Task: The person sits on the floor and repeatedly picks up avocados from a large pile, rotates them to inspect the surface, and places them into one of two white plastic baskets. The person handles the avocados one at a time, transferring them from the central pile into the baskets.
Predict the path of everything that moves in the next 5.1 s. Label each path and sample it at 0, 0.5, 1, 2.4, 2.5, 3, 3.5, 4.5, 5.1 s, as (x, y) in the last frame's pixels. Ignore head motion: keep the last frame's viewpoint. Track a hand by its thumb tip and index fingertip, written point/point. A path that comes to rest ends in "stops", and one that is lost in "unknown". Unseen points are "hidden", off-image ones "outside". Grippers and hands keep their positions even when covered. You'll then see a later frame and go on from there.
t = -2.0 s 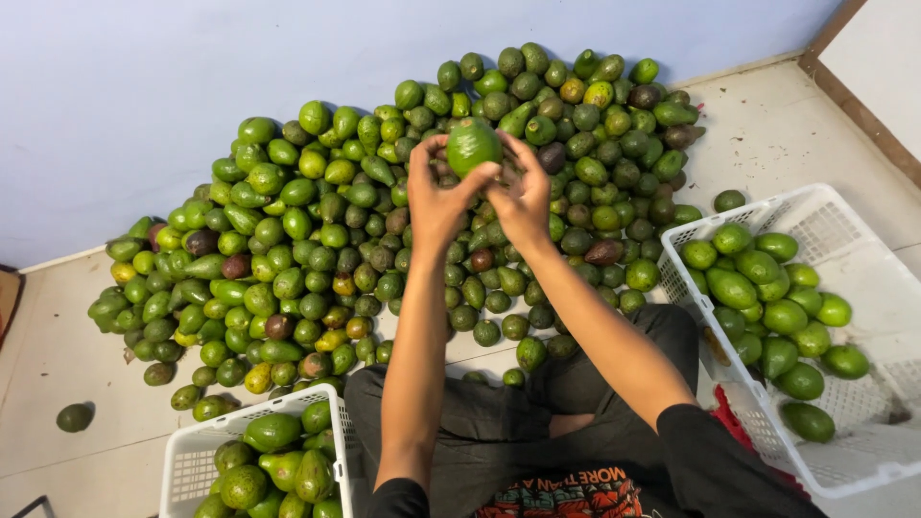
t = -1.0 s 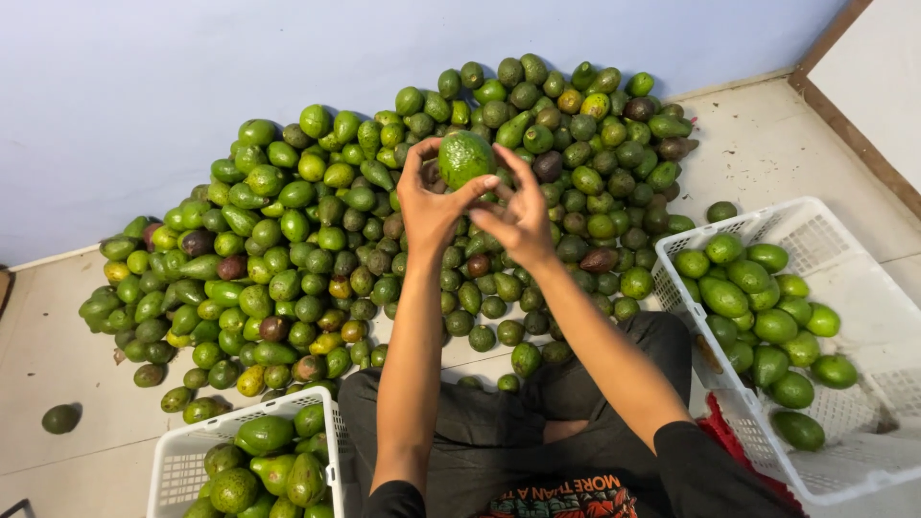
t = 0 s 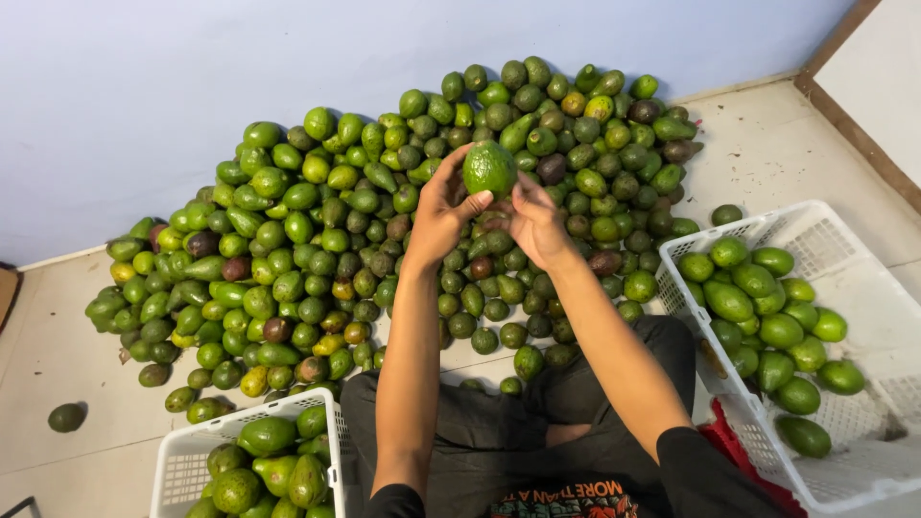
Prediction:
glossy oval green avocado: (489, 171) (486, 171) (496, 169) (506, 173) (505, 177) (498, 195) (499, 208) (810, 275) (756, 276)
left hand: (493, 192)/(475, 145) (502, 194)/(469, 150) (501, 193)/(473, 139) (486, 219)/(489, 147) (483, 226)/(487, 154) (504, 224)/(480, 161) (520, 244)/(482, 181) (446, 327)/(438, 318) (450, 329)/(446, 327)
right hand: (514, 187)/(497, 167) (507, 176)/(503, 157) (487, 205)/(514, 138) (515, 194)/(520, 142) (513, 204)/(521, 143) (502, 226)/(511, 164) (510, 230)/(510, 175) (792, 279)/(838, 260) (635, 282)/(635, 268)

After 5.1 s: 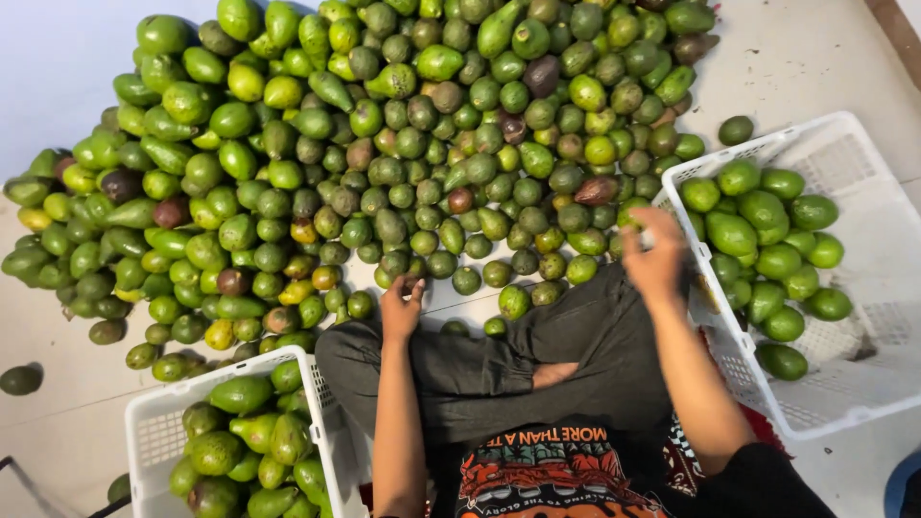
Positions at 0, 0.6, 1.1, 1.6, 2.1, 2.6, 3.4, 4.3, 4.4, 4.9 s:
blemished pear-shaped avocado: (494, 223) (494, 223) (486, 218) (487, 217) (481, 141) (469, 134) (476, 146) (476, 153) (476, 153) (484, 143)
left hand: (422, 278)/(418, 276) (430, 288)/(427, 287) (429, 285)/(427, 285) (430, 286)/(428, 285) (449, 191)/(435, 161) (488, 177)/(447, 96) (493, 183)/(450, 115) (486, 189)/(449, 120) (485, 191)/(448, 122) (475, 196)/(454, 136)
right hand: (627, 227)/(630, 213) (501, 297)/(506, 269) (480, 236)/(495, 206) (483, 229)/(493, 200) (499, 154)/(493, 119) (495, 130)/(475, 108) (502, 135)/(482, 133) (500, 141)/(482, 147) (500, 140)/(481, 147) (496, 170)/(501, 96)

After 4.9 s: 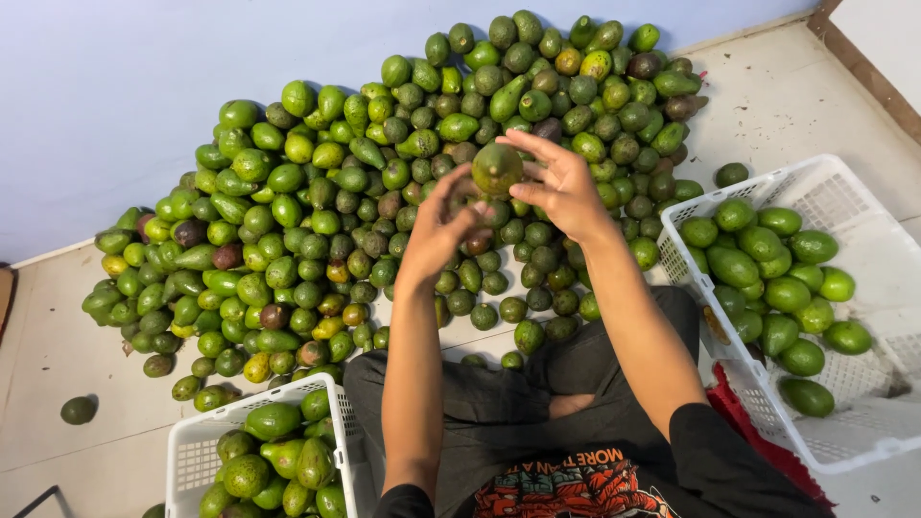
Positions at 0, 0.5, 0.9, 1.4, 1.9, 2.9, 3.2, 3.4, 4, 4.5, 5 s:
blemished pear-shaped avocado: (497, 168) (484, 180) (490, 191) (507, 156) (506, 160) (520, 177) (503, 184) (501, 191) (390, 259) (238, 449) (194, 503)
left hand: (490, 209)/(472, 165) (493, 204)/(481, 157) (484, 200)/(491, 149) (478, 192)/(485, 151) (524, 196)/(480, 135) (542, 218)/(492, 118) (523, 212)/(481, 125) (521, 221)/(486, 132) (416, 286)/(363, 224) (270, 444)/(201, 456) (196, 482)/outside
right hand: (507, 189)/(509, 132) (503, 205)/(502, 139) (523, 170)/(491, 182) (516, 181)/(520, 132) (526, 180)/(502, 164) (539, 163)/(495, 166) (528, 178)/(509, 175) (521, 187)/(501, 180) (399, 255)/(398, 256) (345, 410)/(338, 399) (375, 397)/(372, 391)

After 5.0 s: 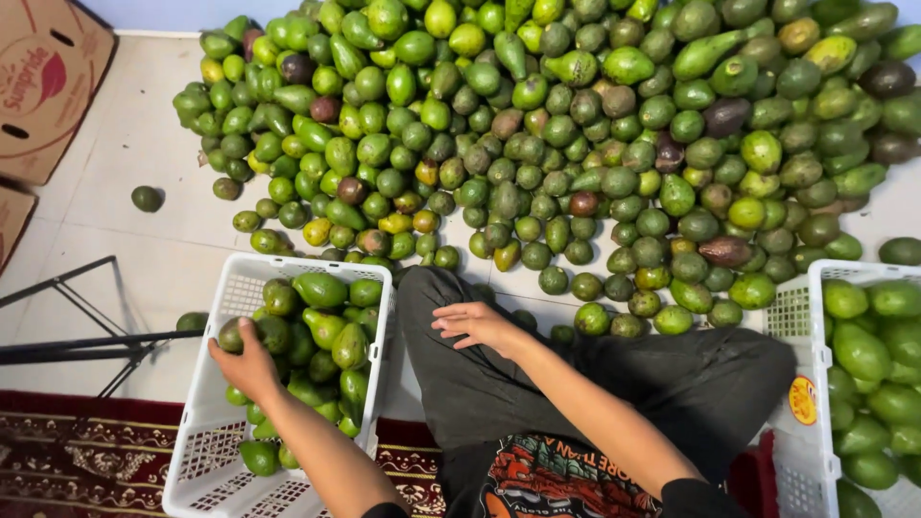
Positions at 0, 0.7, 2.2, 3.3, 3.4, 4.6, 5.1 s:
blemished pear-shaped avocado: (235, 337) (246, 311) stops
long green avocado with a dark scar: (345, 214) (345, 214) (619, 205) (701, 194) (711, 195) (709, 172) (705, 175)
left hand: (244, 322)/(209, 340) (351, 229)/(322, 212) (619, 229)/(600, 189) (735, 239)/(692, 156) (737, 236)/(697, 159) (680, 179)/(681, 151) (697, 205)/(726, 132)
right hand: (438, 323)/(433, 313) (504, 293)/(495, 286) (650, 229)/(643, 209) (737, 178)/(723, 206) (746, 179)/(728, 201) (726, 190)/(724, 140) (752, 179)/(764, 133)

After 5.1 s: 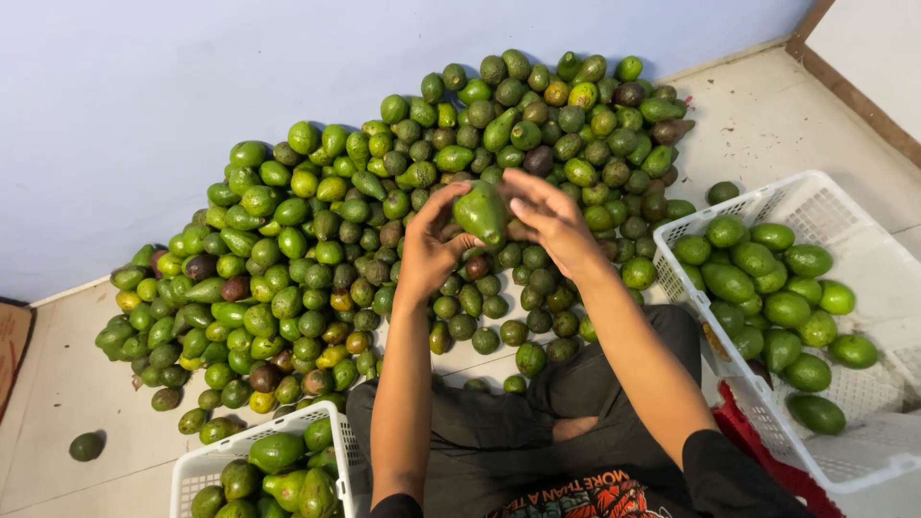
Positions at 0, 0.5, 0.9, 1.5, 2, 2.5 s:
left hand: (486, 234)/(468, 184) (455, 225)/(462, 183) (493, 228)/(469, 179) (474, 218)/(452, 170) (503, 240)/(461, 177) (453, 202)/(469, 190)
right hand: (510, 202)/(506, 171) (495, 225)/(505, 172) (497, 234)/(502, 174) (511, 218)/(500, 179) (505, 228)/(503, 181) (498, 216)/(497, 186)

